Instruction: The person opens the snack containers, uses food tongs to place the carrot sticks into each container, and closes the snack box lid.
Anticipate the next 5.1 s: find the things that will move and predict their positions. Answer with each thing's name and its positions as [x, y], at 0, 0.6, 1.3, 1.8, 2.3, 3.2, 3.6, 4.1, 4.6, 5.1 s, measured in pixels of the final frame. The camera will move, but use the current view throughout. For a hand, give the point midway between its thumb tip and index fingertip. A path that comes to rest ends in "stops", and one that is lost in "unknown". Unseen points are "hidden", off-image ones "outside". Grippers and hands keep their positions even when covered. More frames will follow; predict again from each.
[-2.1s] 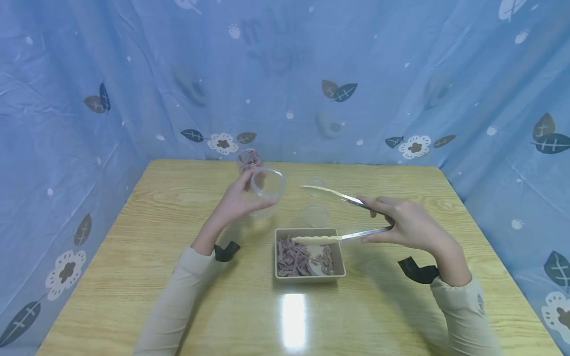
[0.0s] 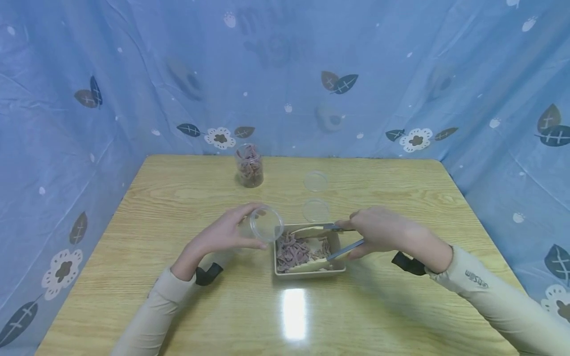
clear plastic jar: [260, 227] [261, 228] [260, 230] [263, 232] [269, 235] [277, 237] [277, 237] [287, 238] [288, 232] [284, 229]
metal food tongs with cream tips: [336, 242] [337, 243] [342, 242] [352, 238] [358, 234] [342, 229] [335, 229] [317, 234] [314, 228] [323, 226]
bunch of purple snack sticks: [293, 251] [294, 250] [294, 248] [298, 243] [301, 236] [290, 234] [285, 235] [280, 236] [277, 232] [274, 231]
left hand: [267, 227] [268, 228] [269, 230] [274, 235] [282, 239] [292, 239] [293, 239] [302, 242] [302, 237] [299, 232]
right hand: [344, 244] [348, 246] [355, 245] [369, 241] [377, 237] [358, 232] [351, 231] [332, 235] [327, 231] [337, 229]

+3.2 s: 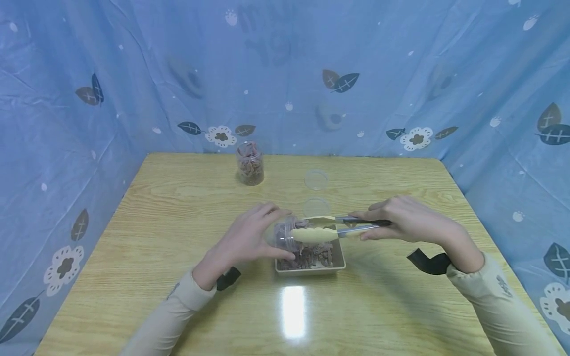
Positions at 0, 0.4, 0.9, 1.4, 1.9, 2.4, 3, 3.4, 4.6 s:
clear plastic jar: [278, 234] [278, 234] [288, 236] [288, 229] [285, 226] [281, 223] [280, 221] [280, 218] [272, 213]
metal food tongs with cream tips: [342, 226] [336, 227] [318, 232] [315, 225] [323, 223] [340, 219] [364, 222] [353, 220] [349, 241]
bunch of purple snack sticks: [290, 231] [286, 232] [281, 234] [277, 229] [275, 228] [274, 228] [278, 226] [279, 223] [274, 217]
left hand: [293, 236] [293, 236] [303, 239] [303, 234] [299, 229] [294, 224] [290, 219] [290, 216] [273, 203]
right hand: [359, 229] [352, 229] [333, 232] [327, 228] [338, 227] [359, 220] [383, 226] [373, 226] [368, 242]

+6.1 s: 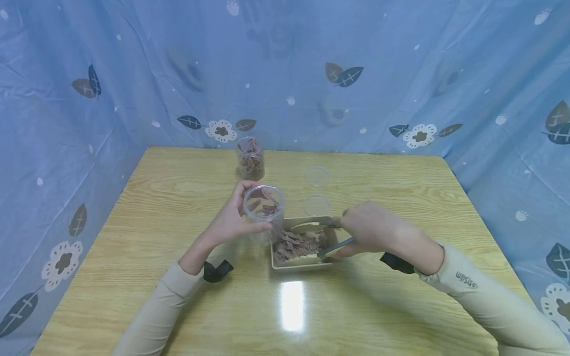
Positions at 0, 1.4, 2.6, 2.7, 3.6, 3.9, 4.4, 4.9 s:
clear plastic jar: [265, 214] [253, 208] [261, 211] [262, 211] [267, 222] [275, 230] stops
metal food tongs with cream tips: [328, 237] [328, 246] [342, 237] [343, 237] [360, 231] stops
bunch of purple snack sticks: [268, 217] [255, 208] [258, 213] [258, 213] hidden hidden hidden hidden
bunch of purple snack sticks: [293, 244] [290, 241] [294, 238] [294, 237] [299, 231] stops
left hand: [267, 206] [255, 203] [267, 213] [270, 214] [279, 223] [287, 228] stops
right hand: [340, 247] [344, 253] [357, 244] [358, 243] [379, 238] stops

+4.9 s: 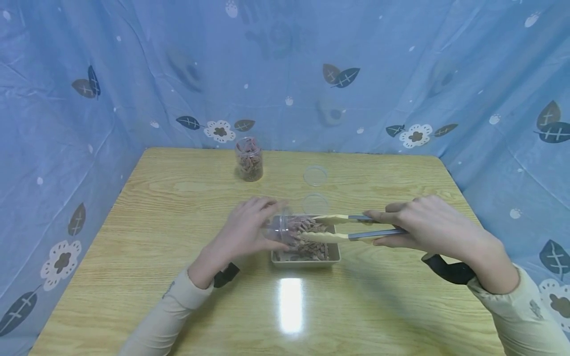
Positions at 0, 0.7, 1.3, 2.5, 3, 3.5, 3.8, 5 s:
clear plastic jar: [278, 225] [285, 231] [287, 229] [279, 215] [280, 218] [276, 212] [276, 213] [260, 195]
metal food tongs with cream tips: [354, 227] [346, 224] [325, 226] [358, 223] [347, 218] [354, 217] [346, 213] [353, 211]
bunch of purple snack sticks: [300, 227] [295, 228] [283, 228] [283, 220] [277, 221] [277, 214] [277, 214] hidden
left hand: [289, 226] [296, 232] [303, 233] [288, 211] [290, 216] [286, 209] [287, 209] [258, 182]
right hand: [374, 234] [363, 230] [342, 231] [378, 230] [368, 224] [375, 222] [368, 220] [361, 211]

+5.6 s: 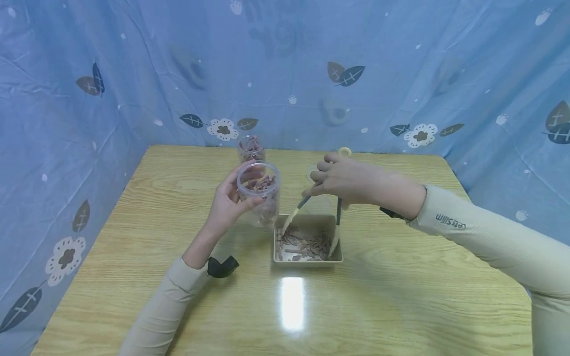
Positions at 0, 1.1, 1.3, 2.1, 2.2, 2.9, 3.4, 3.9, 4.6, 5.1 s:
clear plastic jar: [259, 193] [263, 197] [264, 198] [266, 201] [266, 201] [266, 200] [264, 200] [267, 205] [277, 224] [272, 217]
metal food tongs with cream tips: [323, 206] [310, 201] [309, 201] [307, 203] [307, 203] [311, 202] [325, 199] [341, 197] [335, 188] [332, 185]
bunch of purple snack sticks: hidden hidden hidden [301, 243] [301, 243] [298, 245] [299, 244] [303, 235] [288, 225] [282, 219]
left hand: [259, 179] [265, 185] [266, 186] [268, 188] [269, 188] [269, 189] [269, 191] [278, 203] [290, 221] [286, 217]
right hand: [326, 205] [304, 196] [305, 195] [308, 201] [308, 202] [313, 203] [329, 196] [351, 192] [347, 183] [344, 179]

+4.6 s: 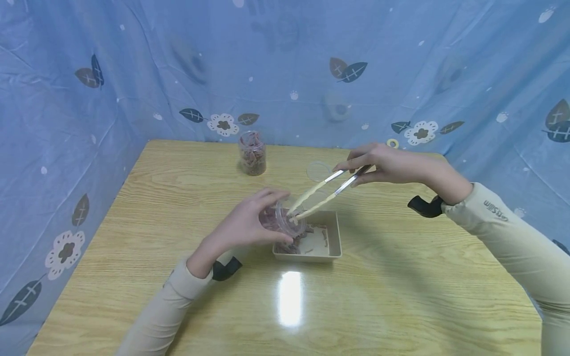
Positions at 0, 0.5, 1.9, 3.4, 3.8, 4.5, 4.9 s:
clear plastic jar: [278, 220] [273, 213] [254, 196] [259, 200] stops
metal food tongs with cream tips: [336, 184] [333, 181] [331, 197] [307, 211] [305, 210] stops
left hand: [291, 217] [287, 212] [259, 184] [268, 191] stops
right hand: [348, 179] [345, 175] [334, 195] [308, 206] [306, 208] [301, 209] [305, 205]

